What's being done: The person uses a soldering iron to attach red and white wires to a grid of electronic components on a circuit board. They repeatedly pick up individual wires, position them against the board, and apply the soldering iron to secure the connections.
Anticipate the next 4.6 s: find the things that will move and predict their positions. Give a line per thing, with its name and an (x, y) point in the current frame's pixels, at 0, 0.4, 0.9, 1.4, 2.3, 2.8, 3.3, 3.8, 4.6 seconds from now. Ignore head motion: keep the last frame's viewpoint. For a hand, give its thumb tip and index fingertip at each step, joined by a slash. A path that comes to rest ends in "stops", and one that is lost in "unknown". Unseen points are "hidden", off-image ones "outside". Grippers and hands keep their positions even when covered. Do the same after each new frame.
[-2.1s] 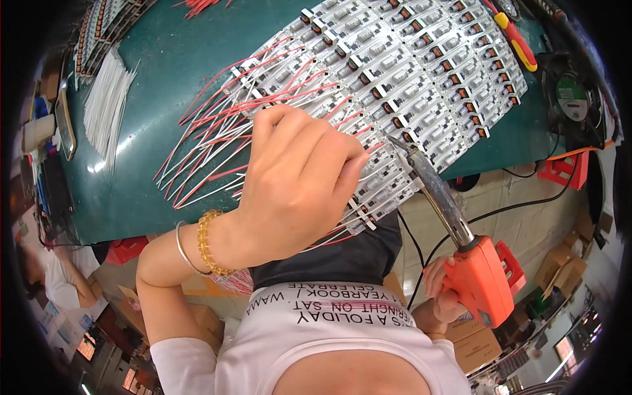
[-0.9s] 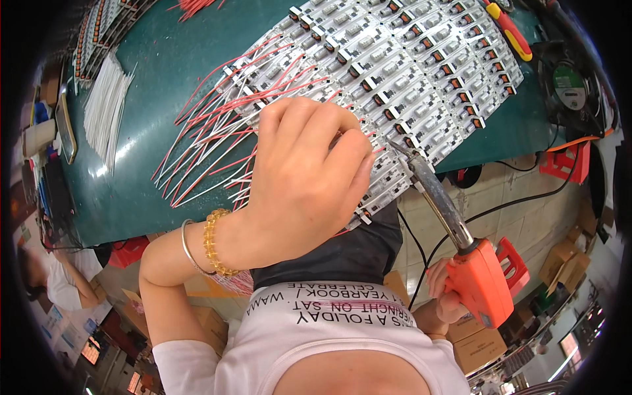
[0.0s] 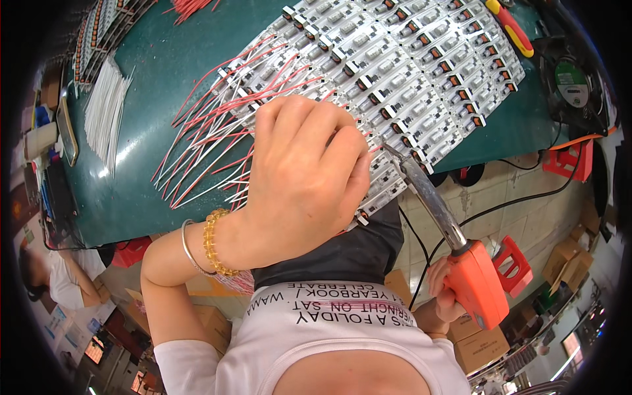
orange soldering gun: (464, 254) (475, 260) (485, 226) (498, 223) (473, 264) (476, 268) (479, 271) (470, 273) (477, 278)
small bunch of red wires: hidden hidden hidden outside (337, 195) (338, 195) (338, 191) (349, 205) (352, 205)
left hand: (352, 155)/(356, 153) (355, 155)/(359, 154) outside outside (333, 198)/(322, 207) (334, 198)/(322, 206) (329, 191)/(322, 202) (347, 203)/(343, 207) (347, 201)/(345, 200)
right hand: (434, 303)/(433, 284) (429, 304)/(434, 284) (444, 261)/(457, 247) (459, 276)/(465, 242) (449, 316)/(440, 296) (442, 317)/(439, 294) (448, 321)/(443, 296) (437, 320)/(438, 297) (444, 324)/(450, 284)

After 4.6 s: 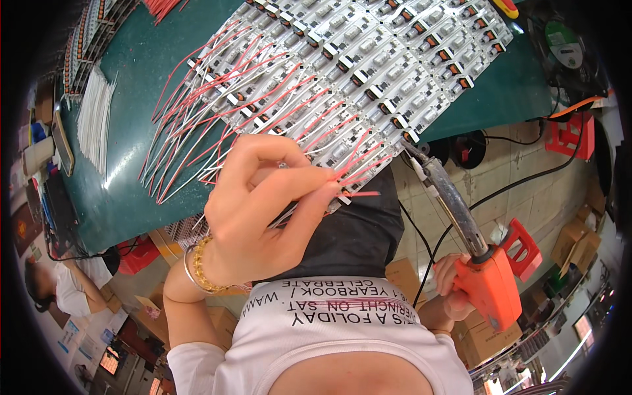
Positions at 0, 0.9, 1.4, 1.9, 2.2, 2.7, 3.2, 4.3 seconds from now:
small bunch of red wires: (331, 185) (345, 185) (344, 184) (346, 184) (349, 184) (352, 184) (350, 184) (129, 57)
left hand: (326, 182)/(321, 179) (338, 187)/(337, 178) (338, 185)/(340, 178) (336, 184)/(340, 178) (339, 184)/(345, 178) (342, 187)/(343, 179) (341, 185)/(344, 178) (123, 60)/(133, 57)
right hand: (450, 313)/(455, 268) (452, 313)/(451, 276) (443, 305)/(443, 278) (437, 311)/(443, 277) (440, 308)/(450, 264) (439, 306)/(440, 286) (446, 304)/(444, 285) (586, 143)/(574, 91)

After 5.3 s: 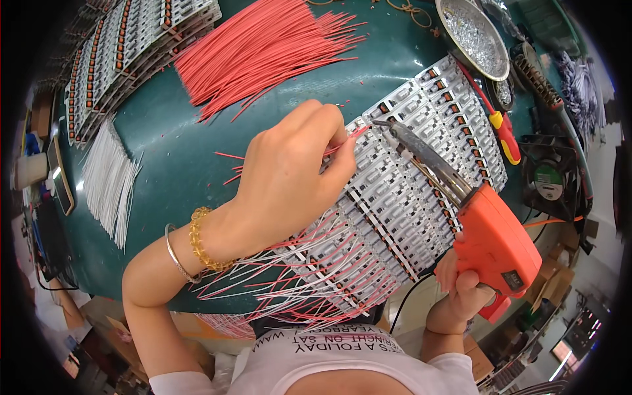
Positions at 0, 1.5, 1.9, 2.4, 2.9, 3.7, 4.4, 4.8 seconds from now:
orange soldering gun: (472, 201) (471, 208) (466, 214) (471, 222) (482, 227) (472, 236) (480, 244) (459, 242)
small bunch of red wires: (326, 151) (322, 147) (337, 159) (343, 157) (344, 159) (368, 159) (383, 169) (382, 166)
left hand: (344, 143)/(327, 148) (344, 139)/(330, 142) (347, 148)/(340, 152) (349, 149)/(342, 151) (358, 150)/(353, 150) (364, 155)/(362, 159) (371, 168)/(375, 165) (370, 168)/(372, 169)
right hand: (472, 280)/(464, 227) (462, 287)/(461, 232) (459, 291)/(458, 235) (447, 293)/(459, 242) (469, 297)/(464, 239) (460, 302)/(459, 244) (466, 306)/(457, 249) (438, 305)/(445, 261)

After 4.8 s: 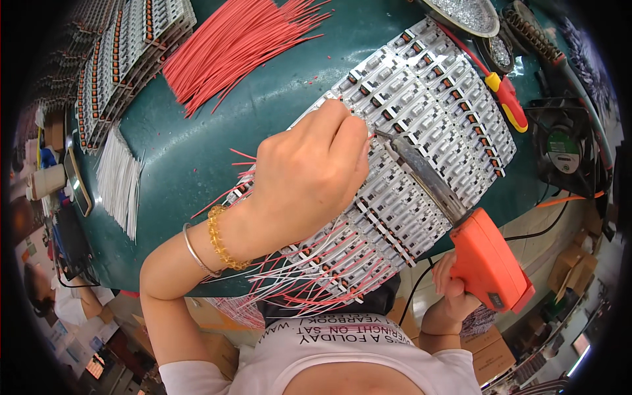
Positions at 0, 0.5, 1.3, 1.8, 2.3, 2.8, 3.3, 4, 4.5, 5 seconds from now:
orange soldering gun: (465, 223) (475, 226) (494, 221) (498, 238) (474, 238) (480, 240) (485, 252) (485, 255) (472, 243) (486, 248)
small bunch of red wires: hidden hidden (263, 44) (346, 170) (359, 164) (360, 163) (363, 170) (373, 166) (366, 164) (382, 160)
left hand: (354, 144)/(352, 144) (356, 143)/(352, 146) (269, 44)/(260, 44) (353, 167)/(342, 172) (366, 157)/(356, 169) (366, 158)/(356, 170) (373, 166)/(366, 173) (373, 169)/(362, 175) (370, 166)/(358, 171) (372, 162)/(365, 163)
right hand: (441, 293)/(453, 245) (459, 297)/(464, 229) (475, 284)/(472, 230) (473, 304)/(472, 241) (456, 281)/(445, 261) (462, 300)/(465, 244) (467, 304)/(463, 251) (460, 312)/(464, 255) (455, 305)/(462, 246) (470, 308)/(466, 248)

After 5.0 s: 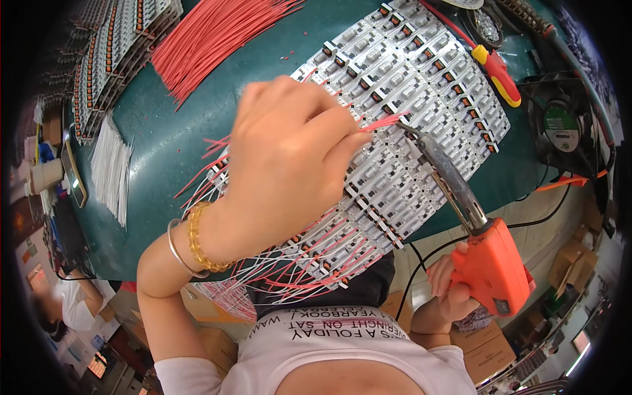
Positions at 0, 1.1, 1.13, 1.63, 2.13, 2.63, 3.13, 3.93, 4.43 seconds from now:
orange soldering gun: (482, 232) (481, 244) (482, 244) (485, 252) (474, 253) (481, 250) (490, 261) (481, 266) (478, 275)
small bunch of red wires: (360, 131) (344, 168) (345, 168) (351, 177) (358, 173) (362, 171) (387, 175) (390, 173) (396, 184)
left hand: (351, 135)/(342, 135) (351, 165)/(341, 174) (351, 165)/(341, 174) (358, 171)/(352, 175) (359, 166)/(356, 174) (362, 166)/(359, 173) (380, 177)/(374, 182) (385, 177)/(374, 185) (385, 183)/(384, 190)
right hand: (465, 296)/(461, 233) (460, 306)/(459, 243) (459, 306)/(458, 241) (467, 309)/(460, 249) (454, 311)/(450, 270) (458, 310)/(458, 249) (463, 318)/(467, 255) (459, 318)/(452, 276) (450, 322)/(445, 292)

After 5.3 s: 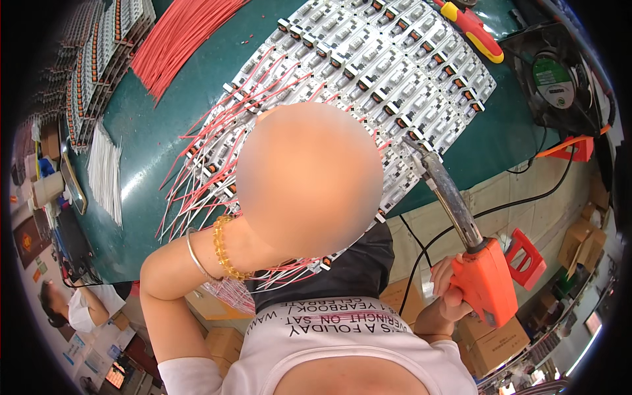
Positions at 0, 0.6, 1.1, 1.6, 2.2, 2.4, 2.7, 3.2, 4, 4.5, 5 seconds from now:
orange soldering gun: (477, 250) (478, 260) (479, 255) (481, 254) (468, 244) (466, 244) (475, 251) (480, 258) (476, 258) (497, 230) (500, 253)
small bunch of red wires: (374, 151) (375, 149) (380, 144) (383, 142) (383, 144) (382, 144) (381, 144) (392, 161) (392, 159) hidden hidden
small bunch of red wires: hidden hidden hidden hidden hidden hidden hidden hidden hidden (213, 19) (326, 90)
left hand: (360, 155)/(358, 161) (358, 154)/(362, 154) (347, 155)/(349, 154) (346, 144)/(356, 145) (369, 147)/(362, 154) (370, 146)/(364, 154) (371, 146)/(364, 154) (377, 162)/(374, 168) (377, 160)/(376, 165) (212, 16)/(204, 15) (307, 105)/(304, 101)
right hand: (447, 306)/(452, 257) (454, 310)/(448, 286) (453, 310)/(461, 242) (452, 309)/(457, 244) (443, 296)/(436, 267) (441, 297)/(433, 272) (447, 300)/(437, 285) (453, 311)/(452, 266) (447, 304)/(437, 287) (457, 269)/(459, 271) (466, 302)/(478, 248)

